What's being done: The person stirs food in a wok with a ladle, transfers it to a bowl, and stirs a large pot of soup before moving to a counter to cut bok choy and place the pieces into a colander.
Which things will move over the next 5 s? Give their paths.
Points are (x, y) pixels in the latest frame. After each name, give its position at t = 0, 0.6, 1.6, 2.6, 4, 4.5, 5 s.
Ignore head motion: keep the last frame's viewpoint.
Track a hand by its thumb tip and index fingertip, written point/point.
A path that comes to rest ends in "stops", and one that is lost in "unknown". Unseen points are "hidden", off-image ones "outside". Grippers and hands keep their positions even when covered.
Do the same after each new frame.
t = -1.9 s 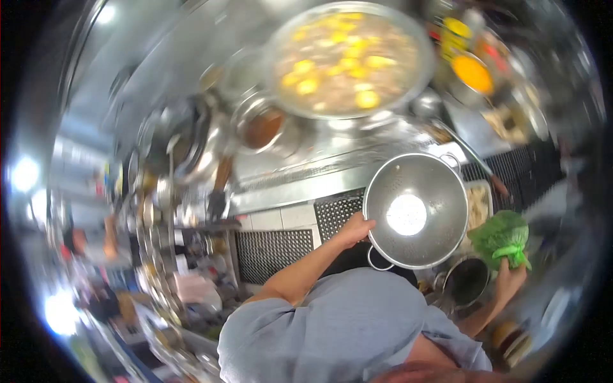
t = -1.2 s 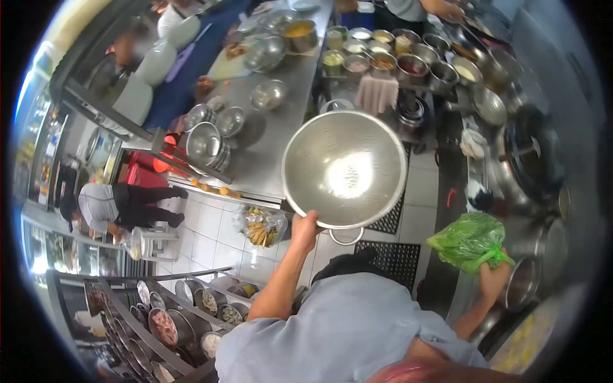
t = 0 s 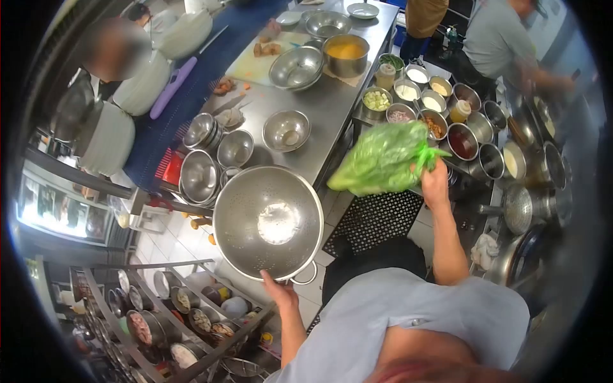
large steel colander: (268, 223) (279, 174) (279, 174) (279, 174) (279, 174) (279, 174) (273, 194)
green plastic bag of bok choy: (383, 158) (352, 115) (309, 130) (310, 127) (310, 97) (303, 109) (308, 102)
large head of bok choy: hidden hidden hidden hidden (295, 99) (264, 108) (251, 220)
left hand: (263, 271)/(262, 266) (315, 137)/(308, 142) (318, 128)/(313, 119) (303, 114)/(300, 101) (296, 83)/(281, 76) (229, 100)/(231, 92) (234, 187)/(218, 189)
right hand: (418, 165)/(417, 157) (372, 125)/(363, 127) (316, 126)/(321, 125) (318, 118)/(320, 113) (327, 101)/(332, 87) (327, 117)/(315, 106) (299, 173)/(293, 162)

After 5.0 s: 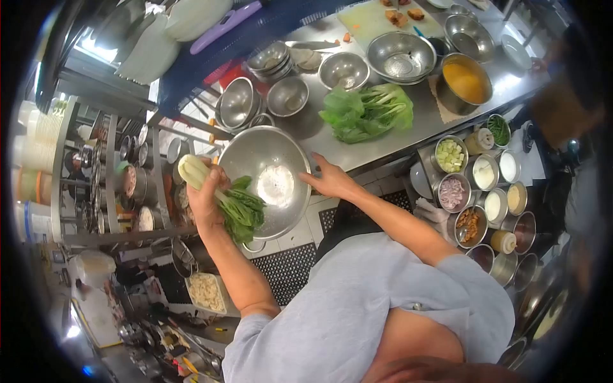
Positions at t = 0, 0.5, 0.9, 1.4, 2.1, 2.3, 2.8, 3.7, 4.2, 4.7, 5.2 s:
large steel colander: (262, 182) (320, 149) (315, 140) stops
large head of bok choy: (223, 196) (226, 213) (242, 184) (244, 191) (244, 191) (244, 191) (244, 191) (238, 190) (254, 182) (249, 184) (248, 184)
long knife with orange handle: hidden (207, 177) (207, 177) (203, 165) (202, 118) (169, 114) (177, 167) (230, 231) (245, 213) (250, 210) (269, 197)
left hand: (216, 172)/(209, 159) (225, 203)/(218, 195) (254, 185)/(237, 164) (224, 165)/(219, 153) (216, 116)/(216, 110) (185, 117)/(185, 109) (181, 165)/(179, 156) (218, 216)/(221, 208) (254, 187)/(253, 170) (254, 186)/(251, 170) (251, 182)/(253, 170)
right hand: (306, 176)/(316, 155) (379, 144)/(387, 129) (314, 189)/(325, 169) (243, 226)/(246, 220) (223, 233)/(232, 228) (218, 232)/(227, 227) (214, 222)/(222, 216) (239, 237)/(253, 227) (259, 232)/(266, 231) (263, 231)/(268, 230) (277, 206)/(285, 204)

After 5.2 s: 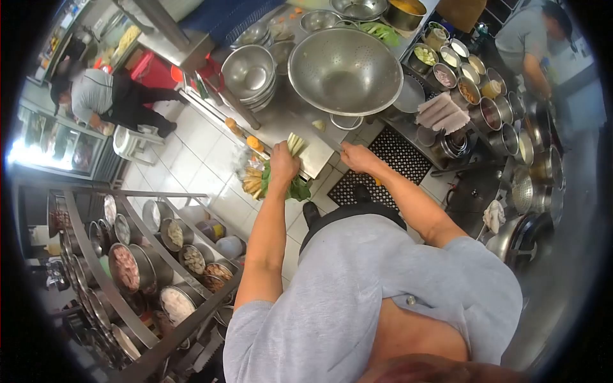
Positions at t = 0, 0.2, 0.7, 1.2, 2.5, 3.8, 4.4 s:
large head of bok choy: (286, 165) (285, 164) (298, 145) (296, 143) (311, 125) (333, 65) (340, 65)
long knife with orange handle: (333, 145) (328, 136) (361, 172) (326, 158) (397, 187) (311, 125) (311, 125)
left hand: (293, 156)/(287, 142) (290, 150)/(283, 139) (297, 163)/(264, 140) (304, 159)/(275, 134) (320, 139)/(300, 113) (314, 55)/(324, 52) (320, 42)/(308, 40)
right hand: (343, 153)/(345, 149) (336, 147)/(340, 141) (367, 187)/(370, 186) (344, 173)/(350, 168) (397, 207)/(400, 211) (354, 57)/(345, 53) (364, 47)/(363, 44)

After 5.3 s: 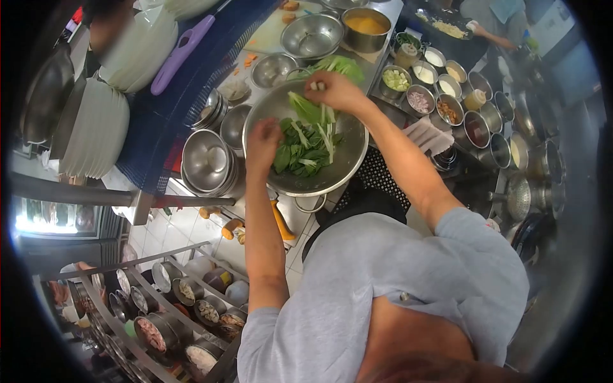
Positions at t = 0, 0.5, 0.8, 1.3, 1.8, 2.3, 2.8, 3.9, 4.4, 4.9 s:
long knife with orange handle: (277, 209) (277, 209) (277, 209) (277, 209) (277, 209) (277, 209) hidden hidden (267, 209) (298, 224)
slender head of bok choy: hidden hidden hidden (327, 72) (327, 70) (323, 70) (324, 61) (272, 118) (251, 269) (262, 242)
left hand: (277, 126)/(275, 119) (305, 133)/(302, 127) (310, 145)/(308, 135) (295, 177)/(291, 170) (294, 174)/(290, 167) (295, 174)/(292, 167) (293, 168)/(289, 162) (249, 98)/(261, 64) (254, 259)/(241, 254) (278, 233)/(257, 222)
right hand: (308, 99)/(306, 90) (362, 86)/(358, 79) (365, 73)/(361, 69) (344, 64)/(341, 61) (349, 67)/(338, 60) (344, 64)/(336, 58) (336, 56)/(334, 45) (366, 122)/(349, 117) (278, 235)/(275, 211) (317, 243)/(314, 226)

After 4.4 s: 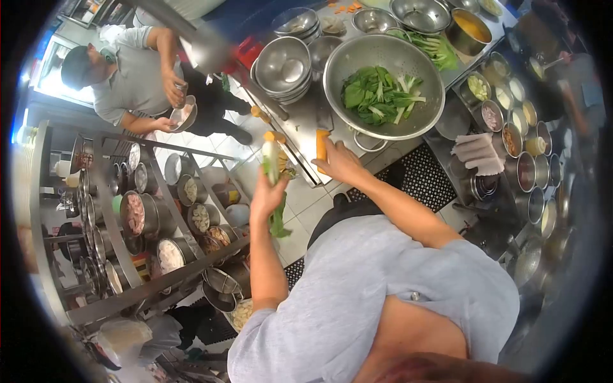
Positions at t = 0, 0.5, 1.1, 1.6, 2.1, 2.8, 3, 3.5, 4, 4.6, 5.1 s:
long knife with orange handle: (322, 131) (345, 159) (343, 171) (335, 158) (349, 156) (346, 157) (348, 158) (345, 171) (329, 173) (335, 181) (428, 196)
slender head of bok choy: (274, 184) (298, 164) (299, 168) (299, 167) (299, 159) (299, 157) (299, 156) (315, 145) (317, 138) (315, 133) (300, 140)
left hand: (284, 173)/(273, 164) (316, 164)/(302, 144) (316, 162)/(303, 145) (316, 163)/(306, 146) (318, 159)/(314, 142) (315, 162)/(315, 149) (315, 161)/(313, 148) (307, 170)/(286, 149) (305, 166)/(294, 153) (299, 164)/(288, 154) (318, 141)/(305, 131)
right hand: (318, 162)/(326, 139) (352, 187)/(356, 170) (355, 191)/(362, 189) (348, 178)/(354, 173) (361, 175)/(367, 172) (357, 175)/(363, 171) (363, 177)/(368, 174) (356, 193)/(364, 192) (346, 189)/(350, 186) (353, 200)/(360, 196) (436, 230)/(438, 223)

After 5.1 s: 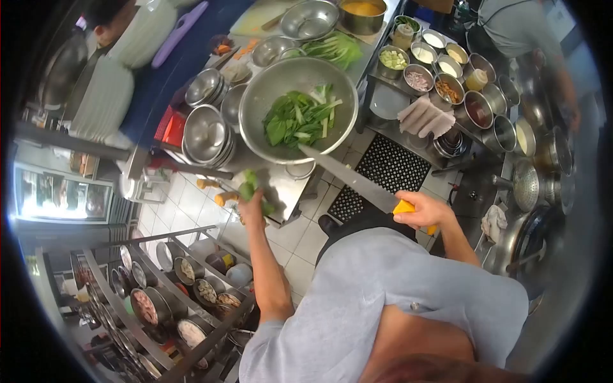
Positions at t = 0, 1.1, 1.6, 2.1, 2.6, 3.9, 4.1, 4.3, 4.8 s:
long knife with orange handle: (374, 192) (306, 66) (316, 62) (330, 52) (387, 72) (324, 190) (316, 193) (312, 200) (326, 186)
slender head of bok choy: (253, 190) (297, 120) (315, 109) (306, 117) stops
small piece of bok choy: hidden hidden hidden hidden (329, 48) (263, 198) (269, 201) (268, 201) (258, 199)
left hand: (260, 187)/(247, 183) (266, 108)/(270, 100) (287, 102)/(267, 90) (283, 97)/(275, 92) (342, 55)/(334, 49) (269, 200)/(256, 193) (273, 202)/(265, 199) (273, 202)/(268, 200) (260, 199)/(256, 198)
right hand: (396, 219)/(397, 211) (305, 94)/(309, 82) (314, 89)/(317, 77) (336, 69)/(337, 69) (394, 78)/(392, 82) (347, 196)/(344, 186) (338, 205)/(336, 195) (336, 210)/(338, 201) (336, 195)/(342, 192)

